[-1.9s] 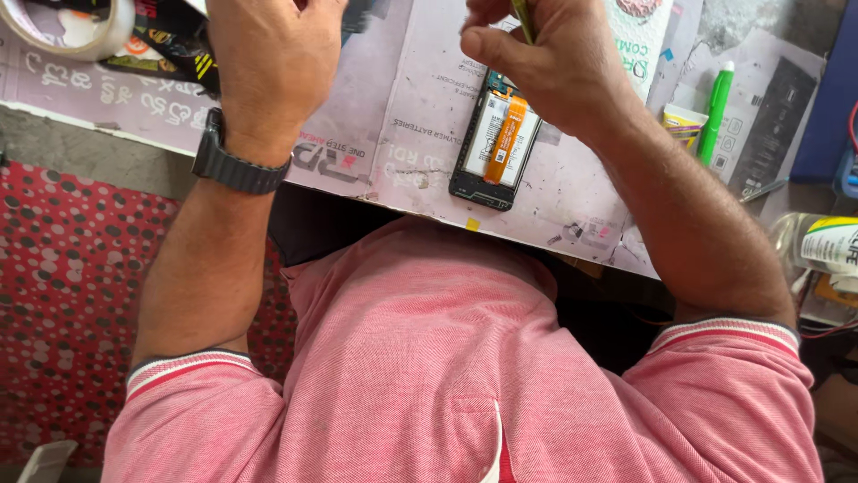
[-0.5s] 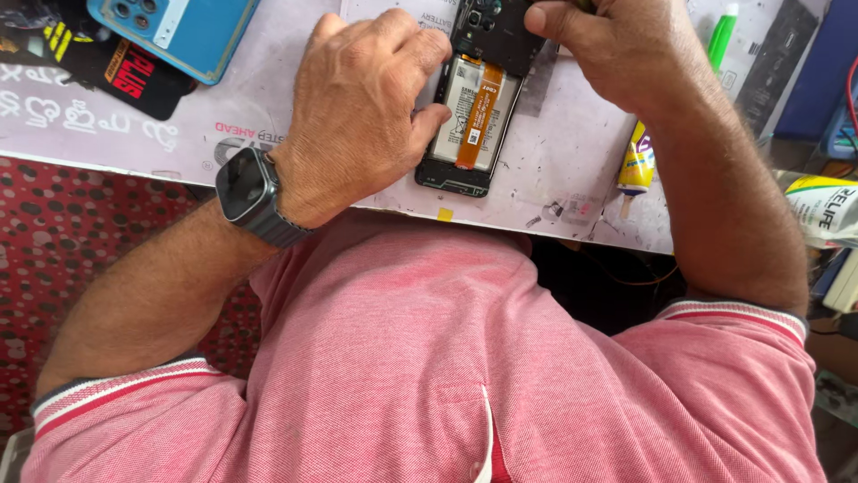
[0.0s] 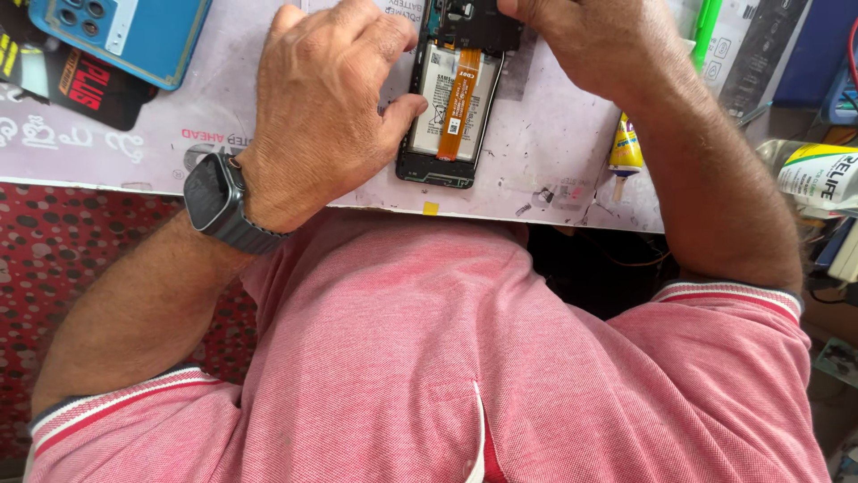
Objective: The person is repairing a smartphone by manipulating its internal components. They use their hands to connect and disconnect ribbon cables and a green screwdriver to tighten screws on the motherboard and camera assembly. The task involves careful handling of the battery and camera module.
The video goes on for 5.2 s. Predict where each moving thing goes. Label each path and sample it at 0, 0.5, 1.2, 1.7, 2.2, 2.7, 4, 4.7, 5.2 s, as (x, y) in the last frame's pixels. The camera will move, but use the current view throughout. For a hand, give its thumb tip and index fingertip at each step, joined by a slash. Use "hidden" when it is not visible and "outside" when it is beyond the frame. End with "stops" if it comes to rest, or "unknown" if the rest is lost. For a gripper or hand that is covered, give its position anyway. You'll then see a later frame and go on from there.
opened black smartphone: (454, 89) (454, 92) (453, 90) (454, 80) (461, 71) (450, 79) (456, 89) (451, 83) (422, 103)
black plastic motherboard cover: hidden hidden (463, 22) (464, 9) outside (472, 2) (478, 27) (470, 19) (444, 33)
left hand: (414, 102)/(404, 52) (415, 107)/(407, 58) (414, 110)/(414, 66) (437, 178)/(432, 81) (432, 185)/(437, 106) (454, 28)/outside (445, 7)/(472, 19) (463, 55)/(462, 23) (442, 52)/outside

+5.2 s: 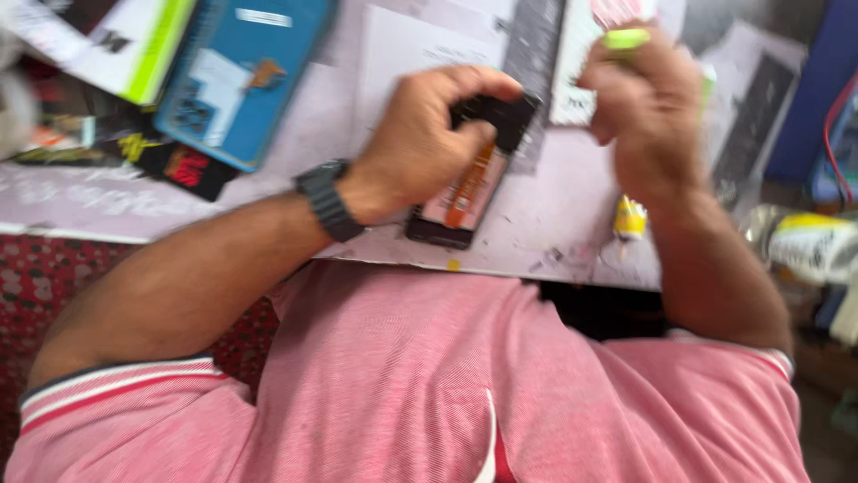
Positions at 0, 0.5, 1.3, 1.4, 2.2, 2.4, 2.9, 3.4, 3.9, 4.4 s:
opened black smartphone: (475, 169) (467, 188) stops
black plastic motherboard cover: (501, 118) (509, 135) (504, 136) stops
green precision screwdriver: (622, 42) outside outside outside (597, 43) (594, 46) (588, 52) (589, 60) (590, 70) (600, 90)
left hand: (485, 127)/(517, 91) (501, 129)/(530, 107) (487, 140)/(512, 95) (485, 140)/(512, 100) (504, 95)/(494, 59) (504, 93)/(497, 64) (493, 94)/(491, 75) (496, 95)/(490, 97) (495, 97)/(486, 103) (489, 111)/(477, 98)
right hand: (584, 80)/(579, 80) outside outside outside (653, 29)/outside (648, 31)/outside (642, 35)/outside (634, 46)/(699, 8) (604, 67)/(674, 25) (595, 94)/(681, 40)

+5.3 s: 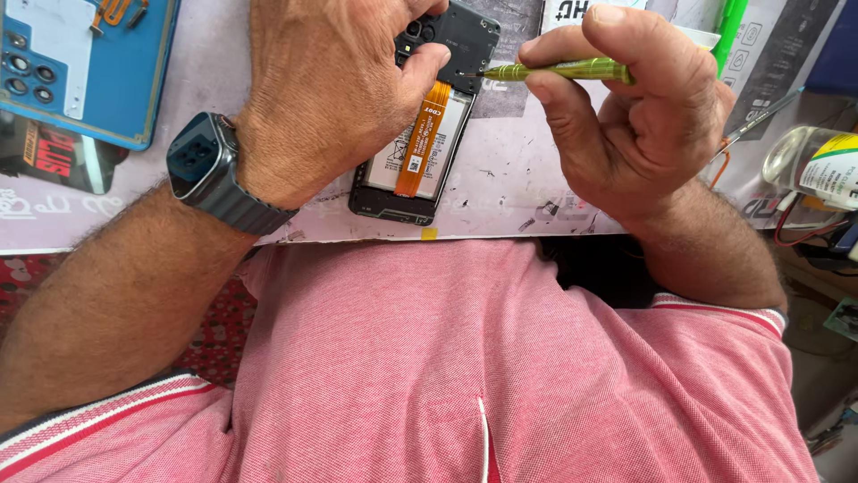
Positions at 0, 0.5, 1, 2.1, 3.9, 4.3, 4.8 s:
opened black smartphone: (425, 118) (423, 117) (424, 116) (425, 118) hidden (446, 133) (408, 52)
black plastic motherboard cover: (456, 44) (454, 44) (455, 43) (449, 41) hidden (473, 59) outside
green precision screwdriver: (556, 71) (547, 67) (531, 78) (510, 72) hidden (791, 77) (735, 153)
right hand: (528, 77)/(607, 10) (523, 72)/(595, 13) (509, 96)/(553, 40) (500, 104)/(528, 52) (526, 82)/(541, 50) (739, 90)/(777, 93) (500, 116)/(540, 69)

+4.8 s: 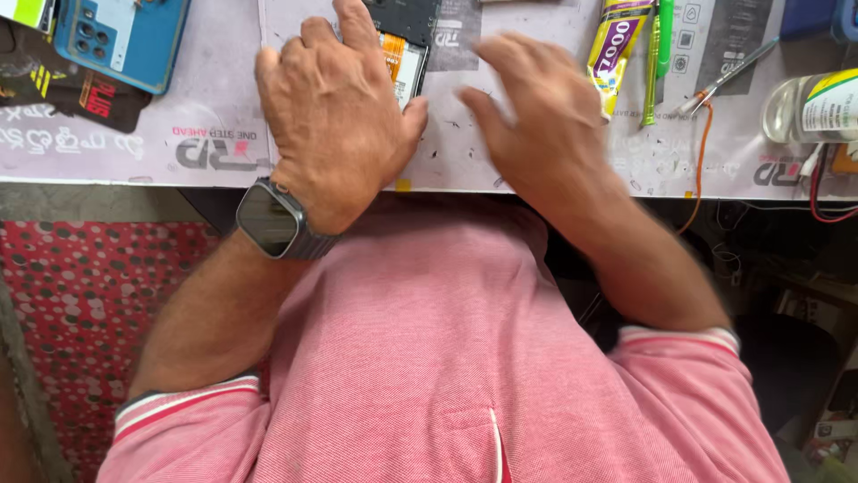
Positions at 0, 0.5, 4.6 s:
opened black smartphone: (401, 54) (413, 87) (468, 107)
black plastic motherboard cover: (405, 16) (425, 25) hidden
blue phone back cover: (126, 30) (126, 30) (401, 55)
left hand: (419, 104)/(337, 2) (401, 72)/(368, 38) outside/(436, 2)
right hand: (477, 93)/(497, 49) (432, 79)/outside (471, 38)/(482, 18)

